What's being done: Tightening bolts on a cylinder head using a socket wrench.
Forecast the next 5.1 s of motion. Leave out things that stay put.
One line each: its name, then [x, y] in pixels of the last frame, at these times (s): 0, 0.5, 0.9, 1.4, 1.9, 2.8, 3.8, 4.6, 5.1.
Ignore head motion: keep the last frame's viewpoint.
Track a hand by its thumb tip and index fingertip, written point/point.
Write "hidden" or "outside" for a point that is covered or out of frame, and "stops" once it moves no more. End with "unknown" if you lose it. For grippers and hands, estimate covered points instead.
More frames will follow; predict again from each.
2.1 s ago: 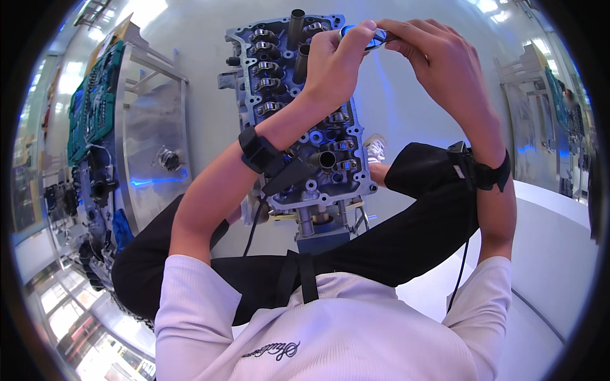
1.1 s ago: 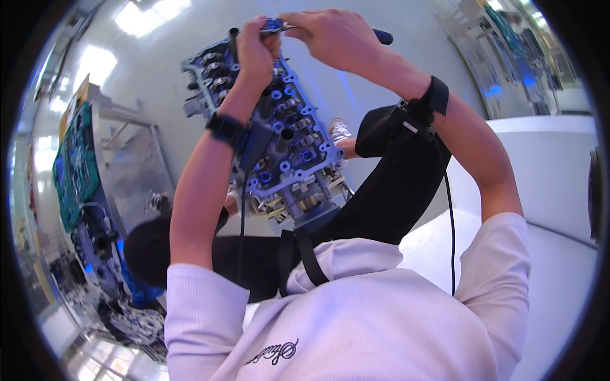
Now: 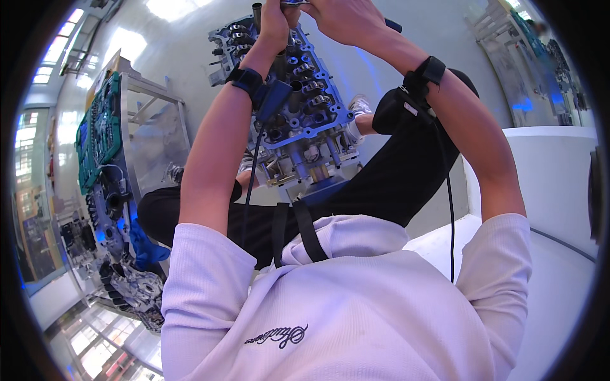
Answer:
chrome ratchet socket wrench with black grip: [335, 8] [334, 17] [333, 14] [319, 32] [320, 33] [311, 3] [306, 1] outside outside
left hand: outside/[283, 11] outside/[284, 15] outside/[296, 13] outside/[275, 6] outside/[279, 5] outside/[279, 22] outside/[280, 15] [280, 1]/[274, 27] outside/[288, 18]
right hand: [313, 7]/outside [309, 21]/[316, 7] [309, 16]/[324, 23] [298, 30]/[309, 39] [292, 26]/[305, 38] [300, 12]/[308, 8] [329, 9]/[331, 11] outside outside

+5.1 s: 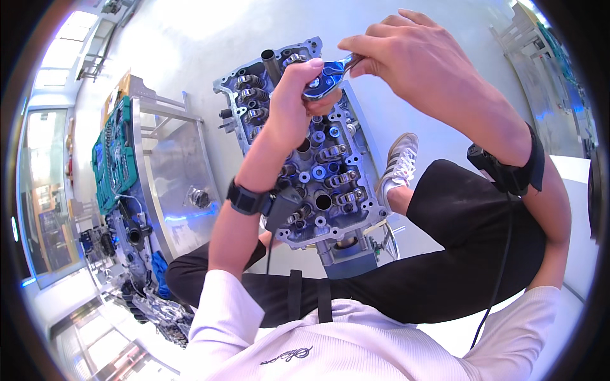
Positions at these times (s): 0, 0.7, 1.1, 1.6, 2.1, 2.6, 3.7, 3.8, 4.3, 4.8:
chrome ratchet socket wrench with black grip: [360, 57] [364, 86] [356, 70] [362, 73] [356, 71] [376, 75] [375, 103] [378, 104] [364, 92] [379, 87]
left hand: [315, 60]/[314, 95] [312, 63]/[317, 100] [308, 56]/[308, 105] [320, 82]/[325, 105] [310, 66]/[320, 102] [359, 90]/[353, 111] [342, 80]/[342, 108] [335, 77]/[344, 103] [314, 62]/[322, 99] [334, 51]/[339, 87]
right hand: [350, 63]/[353, 43] [369, 96]/[382, 84] [351, 68]/[364, 55] [359, 79]/[367, 65] [347, 77]/[355, 61] [367, 80]/[370, 66] [372, 116]/[376, 98] [373, 115]/[378, 99] [371, 113]/[375, 93] [373, 100]/[391, 94]

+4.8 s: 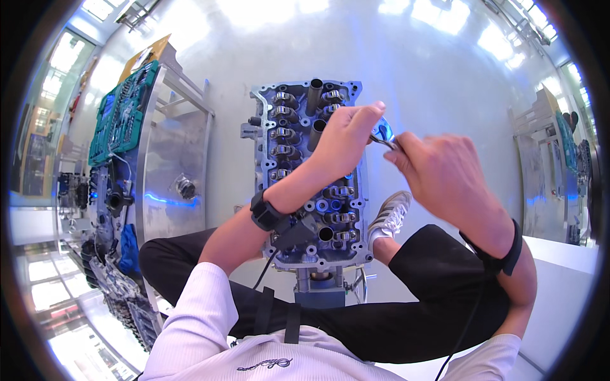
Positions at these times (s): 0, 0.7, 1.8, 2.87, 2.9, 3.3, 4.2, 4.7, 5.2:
chrome ratchet socket wrench with black grip: [405, 150] [399, 119] [396, 126] [392, 158] [388, 167] [395, 141] [399, 137] [402, 132] [400, 120]
left hand: [380, 107]/[372, 138] [377, 123]/[355, 148] [367, 111]/[358, 140] [355, 102]/[355, 132] [354, 100]/[357, 129] [356, 109]/[355, 140] [359, 103]/[358, 141] [367, 109]/[366, 141] [373, 125]/[346, 143]
right hand: [397, 159]/[412, 159] [404, 129]/[407, 124] [397, 137]/[402, 131] [400, 166]/[405, 157] [399, 175]/[404, 166] [403, 155]/[402, 144] [411, 134]/[412, 133] [405, 129]/[412, 119] [407, 119]/[415, 115]

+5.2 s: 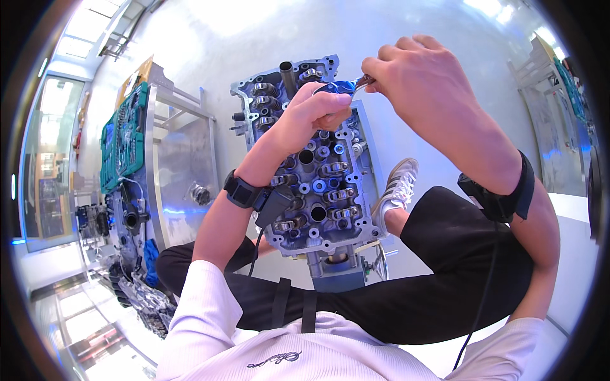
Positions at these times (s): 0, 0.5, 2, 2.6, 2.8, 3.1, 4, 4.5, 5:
chrome ratchet socket wrench with black grip: [370, 79] [362, 70] [374, 99] [359, 83] [338, 121] [356, 87] [345, 86] [351, 89] [372, 98]
left hand: [341, 90]/[319, 116] [325, 70]/[316, 111] [323, 86]/[326, 123] [315, 95]/[311, 109] [304, 82]/[309, 96] [310, 85]/[295, 113] [291, 92]/[287, 121] [312, 95]/[300, 126] [330, 92]/[321, 122]
right hand: [377, 76]/[385, 70] [374, 68]/[372, 65] [390, 110]/[396, 113] [372, 80]/[381, 73] [367, 145]/[371, 140] [369, 98]/[370, 91] [363, 97]/[363, 94] [375, 104]/[377, 98] [377, 104]/[387, 99]

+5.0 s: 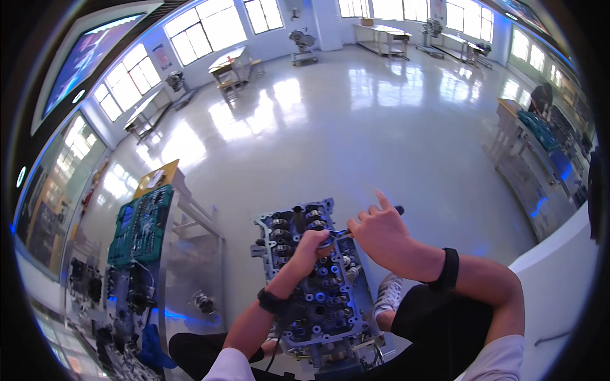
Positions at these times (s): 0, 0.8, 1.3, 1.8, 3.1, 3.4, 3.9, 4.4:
chrome ratchet socket wrench with black grip: [353, 231] [344, 260] [341, 259] [347, 254] [348, 222] [347, 250] [343, 255] [361, 248]
left hand: [326, 229]/[320, 250] [313, 231]/[325, 246] [312, 229]/[322, 244] [315, 226]/[325, 241] [327, 227]/[322, 248] [305, 217]/[323, 233] [309, 222]/[321, 236] [310, 241]/[319, 236]
right hand: [356, 234]/[362, 230] [348, 266]/[359, 262] [343, 269]/[355, 263] [346, 261]/[352, 254] [353, 231]/[353, 224] [351, 255]/[356, 249] [339, 260]/[342, 253] [352, 233]/[354, 236]

